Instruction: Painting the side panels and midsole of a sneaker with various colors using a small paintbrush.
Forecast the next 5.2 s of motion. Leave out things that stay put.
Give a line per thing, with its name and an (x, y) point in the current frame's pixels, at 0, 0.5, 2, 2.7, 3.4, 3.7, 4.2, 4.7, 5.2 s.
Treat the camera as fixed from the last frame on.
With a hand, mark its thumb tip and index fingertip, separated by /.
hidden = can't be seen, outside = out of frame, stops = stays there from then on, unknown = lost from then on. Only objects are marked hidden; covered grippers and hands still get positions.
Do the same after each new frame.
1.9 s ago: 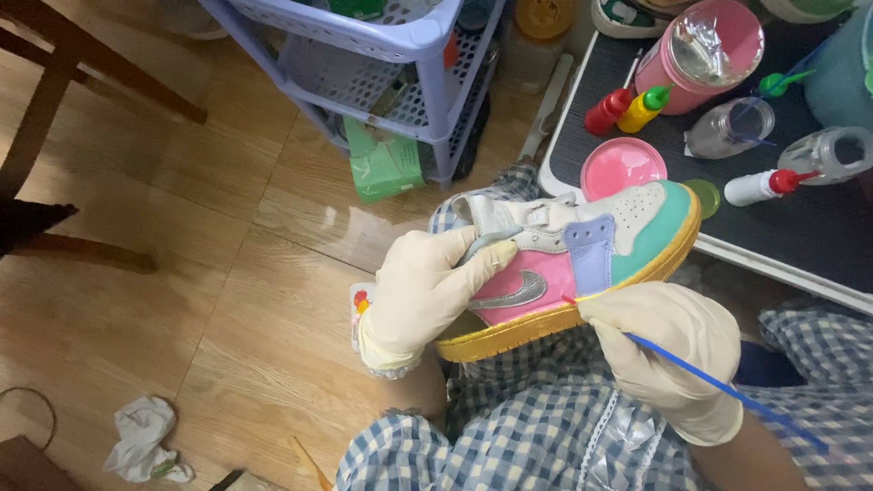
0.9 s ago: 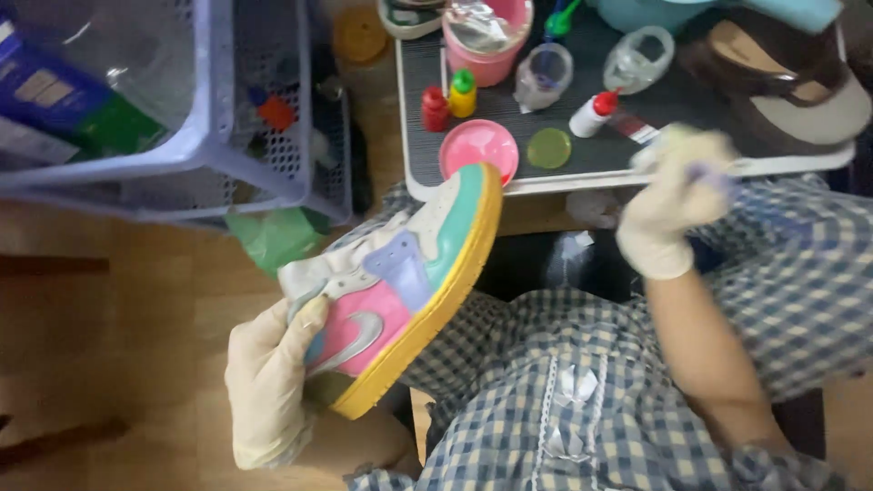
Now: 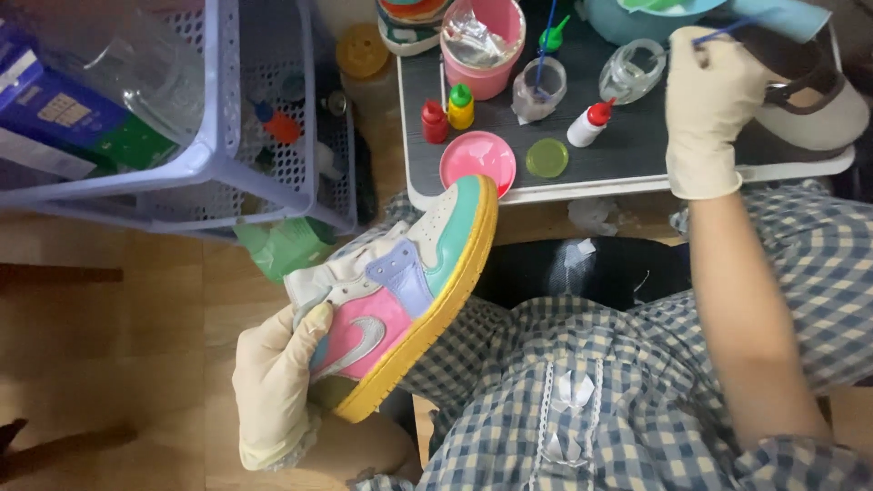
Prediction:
multicolored sneaker: (396, 297) (400, 300) (410, 301) (410, 295) (411, 295) (413, 292) (408, 292) stops
thin blue paintbrush: (716, 34) (525, 135) (506, 130) (520, 119) (516, 126) (530, 119) (526, 114) (525, 118) (540, 111)
left hand: (324, 309)/(340, 302) (327, 310)/(341, 310) (337, 306)/(342, 314) (337, 305)/(335, 341) (333, 304)/(315, 352) (336, 301)/(318, 349) (331, 306)/(338, 331) (337, 305)/(346, 319) (345, 298)/(344, 328)
right hand: (697, 31)/(691, 61) (502, 141)/(495, 135) (486, 138)/(490, 135) (493, 131)/(496, 128) (498, 132)/(494, 127) (502, 126)/(498, 121) (504, 125)/(499, 123) (504, 127)/(501, 123) (510, 122)/(506, 115)

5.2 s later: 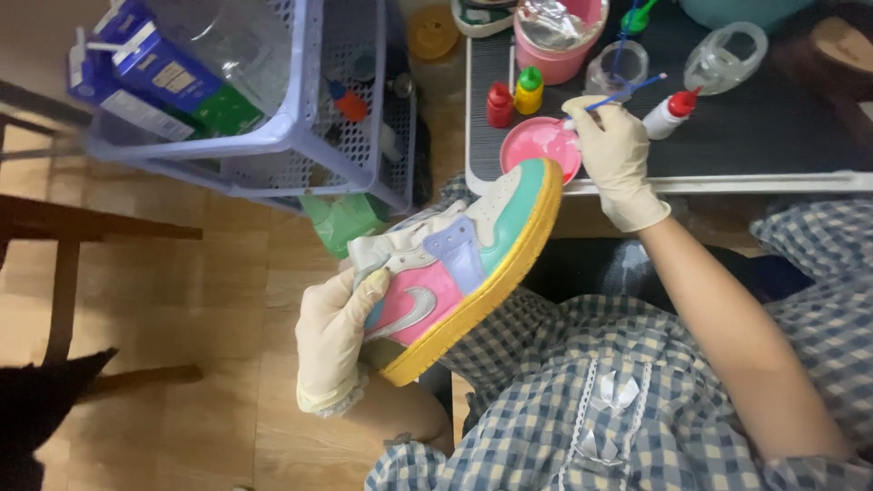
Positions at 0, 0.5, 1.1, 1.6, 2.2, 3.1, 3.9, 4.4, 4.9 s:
multicolored sneaker: (453, 270) (469, 283) (460, 279) stops
thin blue paintbrush: (611, 98) (619, 105) (663, 115) (585, 344) (572, 321) stops
left hand: (398, 268)/(393, 296) (408, 292)/(354, 329) (398, 279)/(364, 322) (399, 282)/(360, 323) (400, 283)/(365, 322) (401, 284)/(363, 321) (400, 282)/(368, 320) stops
right hand: (577, 109)/(573, 101) (580, 113)/(572, 110) (672, 113)/(658, 115) (519, 326)/(520, 311) (506, 300)/(504, 291) (503, 296)/(498, 300) (499, 297)/(494, 295) stops

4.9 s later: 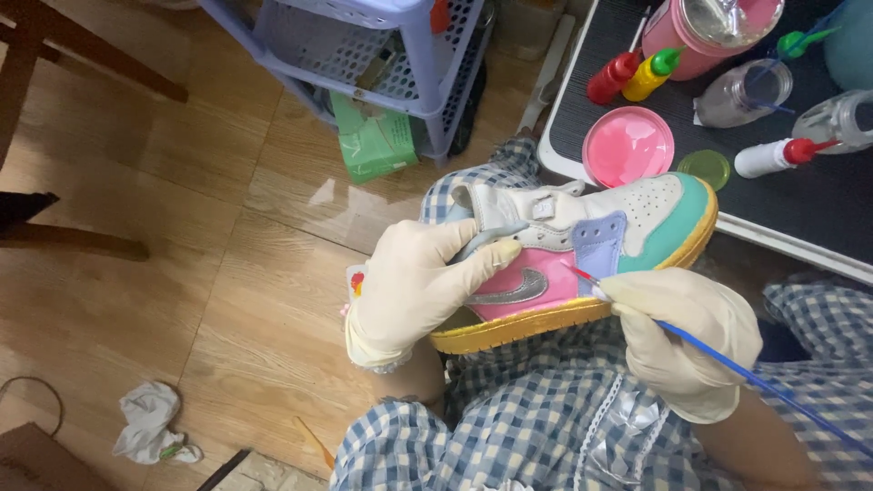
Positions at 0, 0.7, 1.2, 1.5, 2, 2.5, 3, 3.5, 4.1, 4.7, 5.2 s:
thin blue paintbrush: (720, 357) (666, 383) (662, 377) (666, 373) (665, 376) (674, 375) (670, 373) (679, 377) (720, 374) (710, 377) (842, 204)
right hand: (629, 301)/(615, 291) (617, 315)/(586, 312) (607, 312)/(584, 308) (609, 311)/(584, 307) (598, 308)/(577, 303) (633, 320)/(606, 311) (632, 307)/(598, 303) (628, 304)/(598, 303) (634, 311)/(606, 305) (619, 311)/(593, 308) unknown

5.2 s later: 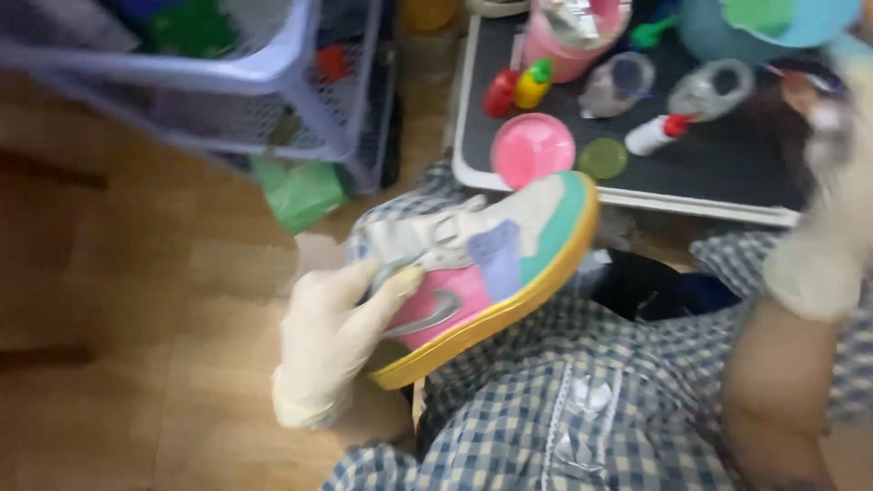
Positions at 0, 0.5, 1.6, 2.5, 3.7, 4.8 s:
multicolored sneaker: (477, 278) (470, 274) (452, 260) (480, 265) stops
thin blue paintbrush: (712, 165) (762, 63) (588, 118) (639, 340) (608, 301) (609, 301)
left hand: (413, 274)/(367, 314) (414, 269)/(410, 259) (381, 261)/(384, 250) (407, 260)/(374, 306) (406, 261)/(370, 304) (408, 260)/(364, 306)

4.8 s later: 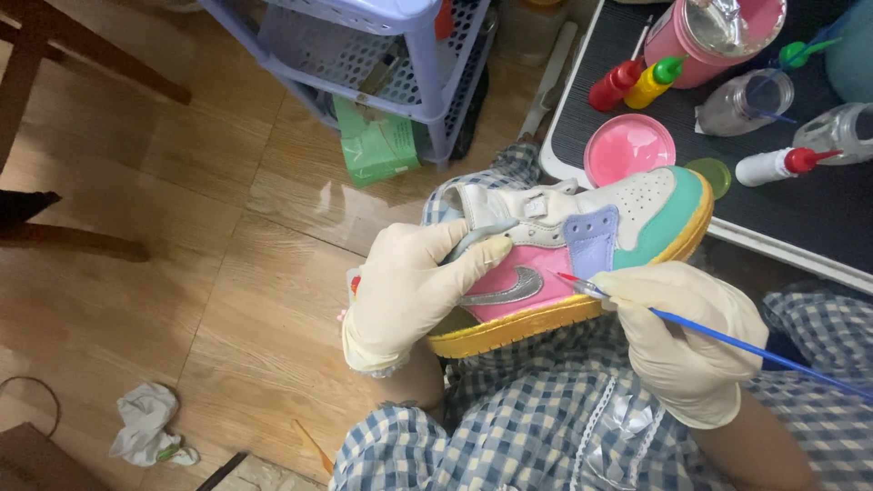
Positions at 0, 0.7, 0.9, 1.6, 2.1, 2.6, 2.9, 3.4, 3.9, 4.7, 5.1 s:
thin blue paintbrush: (715, 334) (714, 334) (712, 337) (722, 325) (725, 320) (725, 324) (725, 325) (708, 369) (717, 284) (704, 388) (700, 379)
left hand: (499, 242)/(442, 277) (500, 243)/(458, 278) (500, 244)/(453, 278) (501, 243)/(461, 276) (501, 244)/(459, 275) (501, 243)/(453, 280) stops
right hand: (627, 285)/(613, 282) (619, 278)/(604, 281) (608, 281)/(599, 285) (627, 273)/(608, 281) (633, 269)/(614, 277) (640, 274)/(618, 275) (647, 280)/(625, 278) (602, 302)/(593, 294) (614, 258)/(605, 267) (606, 311)/(604, 296) (600, 304)/(597, 296)

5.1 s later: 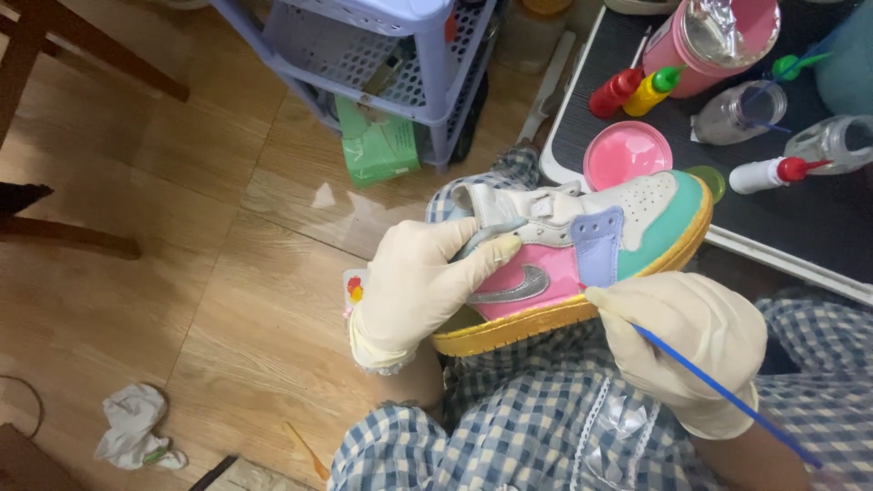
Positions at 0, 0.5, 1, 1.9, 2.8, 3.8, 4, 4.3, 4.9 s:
multicolored sneaker: (576, 261) (574, 260) (572, 262) (567, 264) (568, 265) (516, 228) (511, 231) (505, 227) (516, 233)
thin blue paintbrush: (704, 376) (715, 372) (716, 348) (728, 343) (726, 404) outside outside outside outside
left hand: (511, 242)/(455, 274) (510, 240)/(455, 276) (509, 240)/(449, 275) (507, 242)/(456, 276) (506, 243)/(461, 274) (450, 216)/(443, 241) (457, 216)/(451, 211) (449, 216)/(440, 199) (461, 219)/(453, 205)
right hand: (605, 302)/(602, 295) (609, 301)/(606, 288) (594, 285)/(609, 294) (601, 277)/(615, 284) (617, 325)/(615, 314) outside outside (864, 127)/(870, 142) outside

